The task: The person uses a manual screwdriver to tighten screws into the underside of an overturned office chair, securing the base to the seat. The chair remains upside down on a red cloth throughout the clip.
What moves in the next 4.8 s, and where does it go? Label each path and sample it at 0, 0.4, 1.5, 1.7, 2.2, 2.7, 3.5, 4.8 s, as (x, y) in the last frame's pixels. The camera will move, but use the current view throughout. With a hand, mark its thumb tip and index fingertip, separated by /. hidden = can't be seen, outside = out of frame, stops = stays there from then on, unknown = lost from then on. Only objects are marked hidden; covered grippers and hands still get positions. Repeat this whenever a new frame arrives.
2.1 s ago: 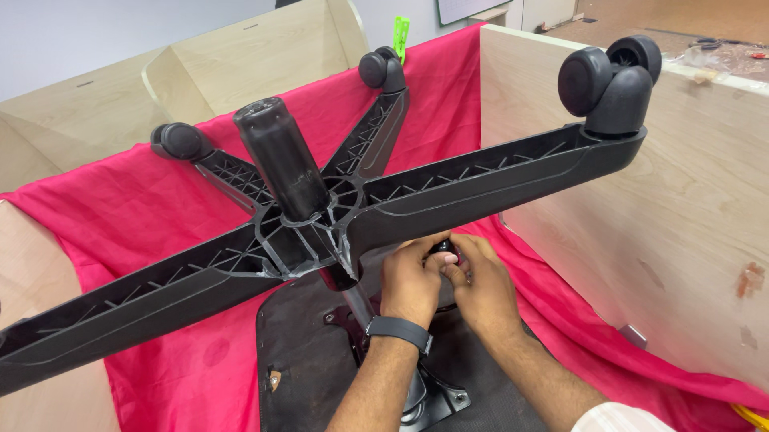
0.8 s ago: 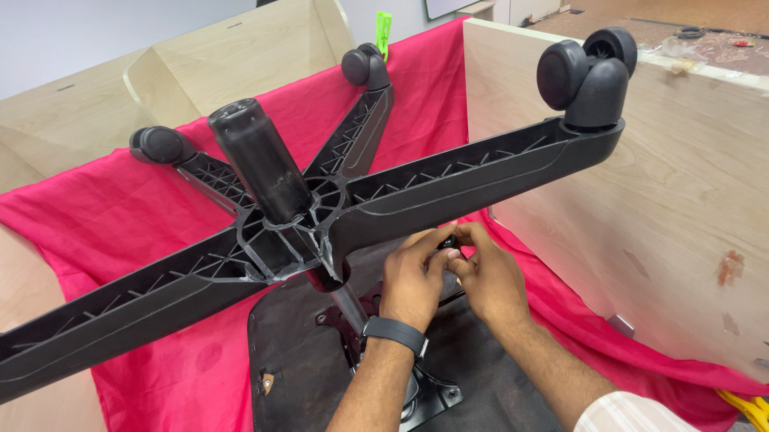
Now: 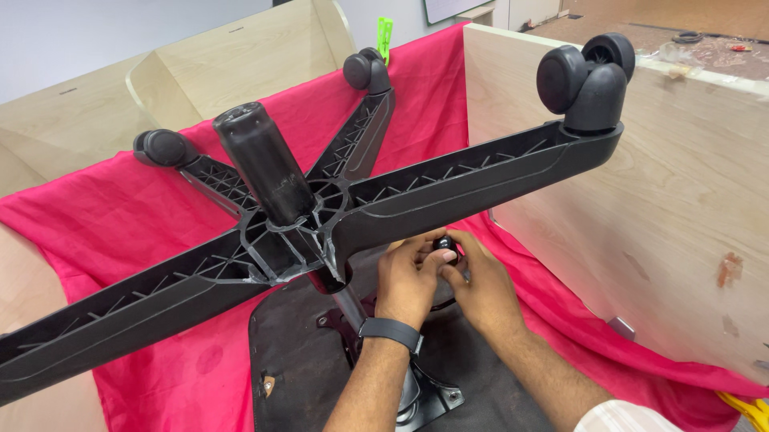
left hand: (449, 253)/(443, 234) (451, 249)/(443, 226) (454, 258)/(450, 233) (460, 265)/(444, 243) (446, 260)/(440, 239) (444, 260)/(444, 230) (436, 260)/(433, 234) (447, 258)/(442, 232)
right hand: (440, 269)/(449, 234) (442, 267)/(454, 237) (449, 272)/(467, 231) (445, 277)/(448, 239) (443, 272)/(446, 232) (439, 268)/(445, 240) (438, 263)/(442, 234) (441, 272)/(453, 248)

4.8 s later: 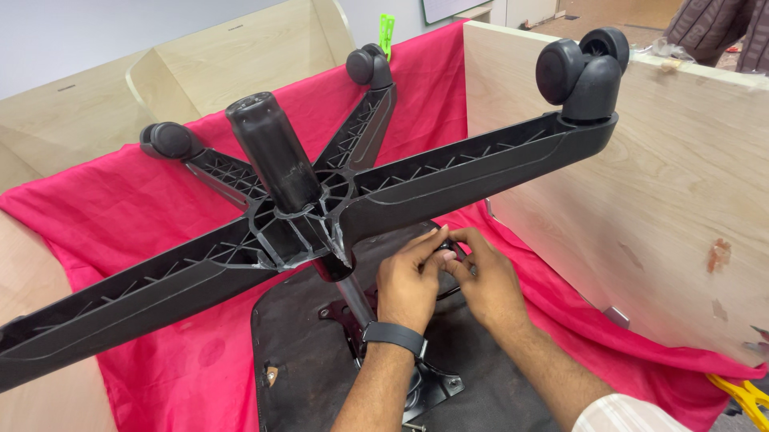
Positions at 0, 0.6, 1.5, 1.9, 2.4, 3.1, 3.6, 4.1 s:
left hand: (450, 250)/(445, 224) (444, 253)/(435, 226) (460, 264)/(434, 245) (446, 261)/(447, 226) (460, 264)/(442, 238) (453, 258)/(442, 227) (458, 258)/(437, 241) (457, 261)/(432, 253)
right hand: (444, 265)/(455, 242) (441, 261)/(443, 238) (439, 276)/(446, 245) (448, 265)/(461, 227) (448, 263)/(451, 240) (447, 265)/(454, 229) stops

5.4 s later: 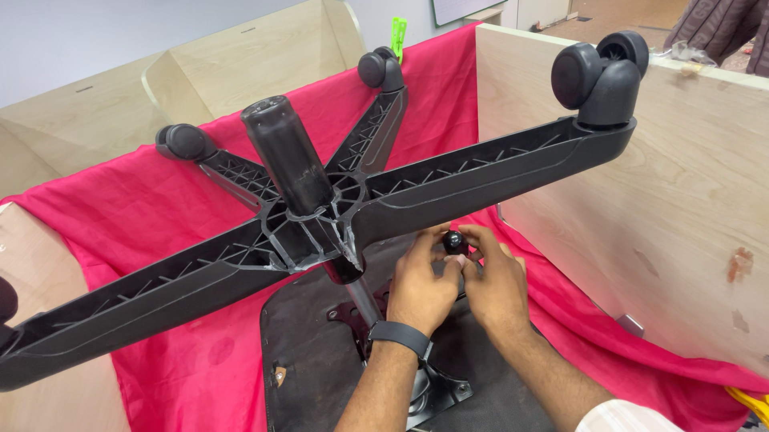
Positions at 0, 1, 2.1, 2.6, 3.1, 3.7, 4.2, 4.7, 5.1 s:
left hand: (462, 257)/(450, 231) (469, 252)/(448, 234) (459, 257)/(448, 241) (465, 260)/(449, 245) (461, 251)/(445, 232) (457, 249)/(451, 223) (466, 256)/(444, 246) (464, 255)/(443, 247) (450, 246)/(451, 223)
right hand: (462, 262)/(464, 229) (456, 262)/(454, 226) (440, 263)/(454, 233) (449, 261)/(455, 233) (448, 270)/(450, 228) (456, 262)/(458, 232) (449, 264)/(451, 240) (446, 270)/(447, 239) (449, 251)/(456, 224)

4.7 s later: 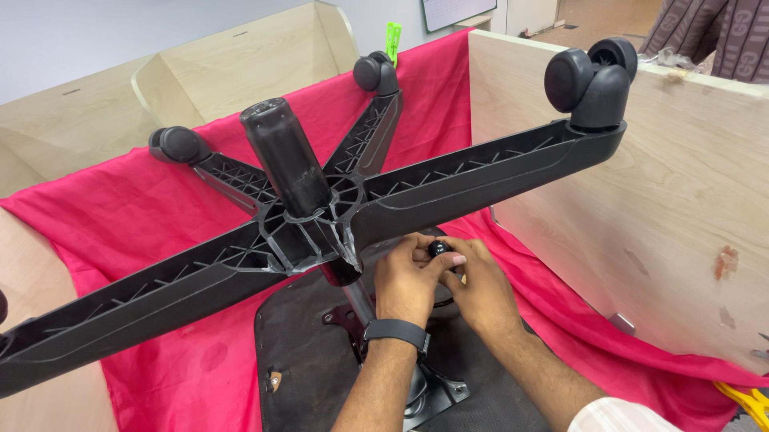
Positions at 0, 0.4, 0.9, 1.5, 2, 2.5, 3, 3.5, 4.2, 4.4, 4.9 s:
black-handled screwdriver: (440, 251) (452, 244) (436, 243) (439, 245) (441, 242) (450, 241) (438, 241) (437, 247) (451, 240) (447, 245) (455, 243)
left hand: (460, 257)/(439, 250) (446, 249)/(446, 226) (450, 249)/(425, 241) (455, 249)/(434, 242) (454, 245)/(439, 230) (462, 242)/(439, 233) (460, 246)/(444, 235) (464, 243)/(439, 232) (460, 241)/(446, 227) (471, 245)/(445, 244) (457, 235)/(452, 223)
right hand: (442, 272)/(442, 241) (445, 253)/(452, 226) (439, 264)/(443, 238) (440, 266)/(441, 228) (445, 264)/(449, 238) (446, 260)/(454, 239) (448, 255)/(446, 223) (438, 267)/(446, 245) (443, 261)/(451, 220) (447, 264)/(450, 230) (454, 260)/(454, 232)

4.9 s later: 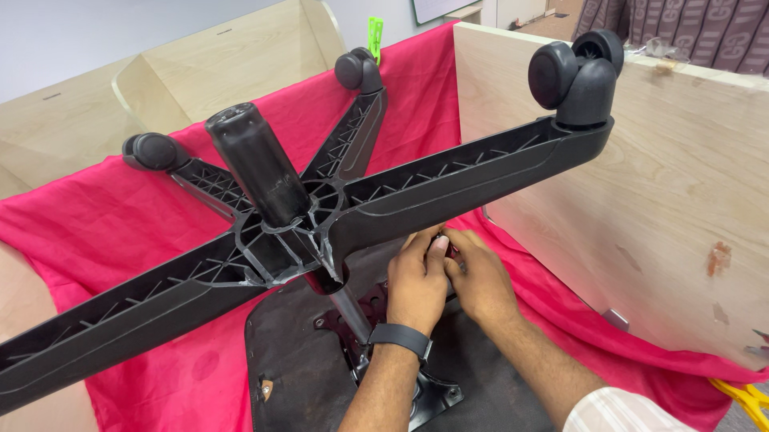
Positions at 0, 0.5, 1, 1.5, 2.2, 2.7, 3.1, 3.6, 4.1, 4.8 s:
black-handled screwdriver: (442, 244) (440, 242) (450, 243) (460, 238) (471, 251) (508, 252) (544, 264) (555, 276) (540, 280) (535, 279)
left hand: (443, 236)/(438, 223) (458, 242)/(439, 226) (456, 247)/(445, 231) (444, 241)/(445, 222) (435, 287)/(432, 273) (462, 327)/(437, 289) (544, 392)/(520, 337) (513, 346)/(512, 329) (505, 337)/(505, 330) (506, 337)/(504, 329)
right hand: (443, 261)/(441, 232) (444, 259)/(441, 231) (452, 261)/(451, 232) (461, 249)/(468, 224) (471, 249)/(490, 234) (515, 243)/(538, 231) (539, 243)/(564, 226) (551, 254)/(577, 246) (532, 263)/(556, 249) (523, 262)/(549, 248)

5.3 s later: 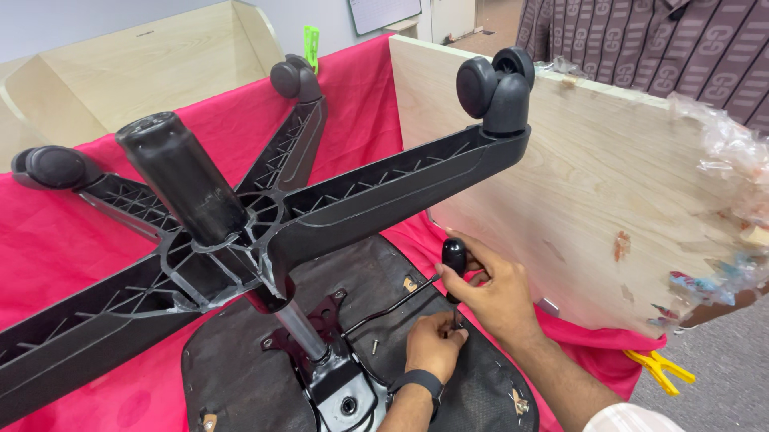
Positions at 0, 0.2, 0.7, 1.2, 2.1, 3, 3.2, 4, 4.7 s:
black-handled screwdriver: (454, 274) (459, 275) (436, 272) (444, 269) (466, 279) (453, 266) (449, 266) (432, 273) (445, 281)
left hand: (461, 334)/(455, 322) (460, 322)/(461, 313) (448, 317)/(451, 313) (445, 295)/(445, 277) (465, 298)/(450, 293) (449, 297)/(449, 279) (443, 296)/(447, 276) (435, 308)/(436, 286) (458, 344)/(454, 328)
right hand: (443, 271)/(453, 233) (445, 275)/(452, 239) (422, 265)/(416, 241) (432, 260)/(435, 232) (435, 277)/(475, 248) (433, 253)/(449, 233) (437, 254)/(442, 235) (411, 263)/(416, 249) (423, 284)/(443, 256)

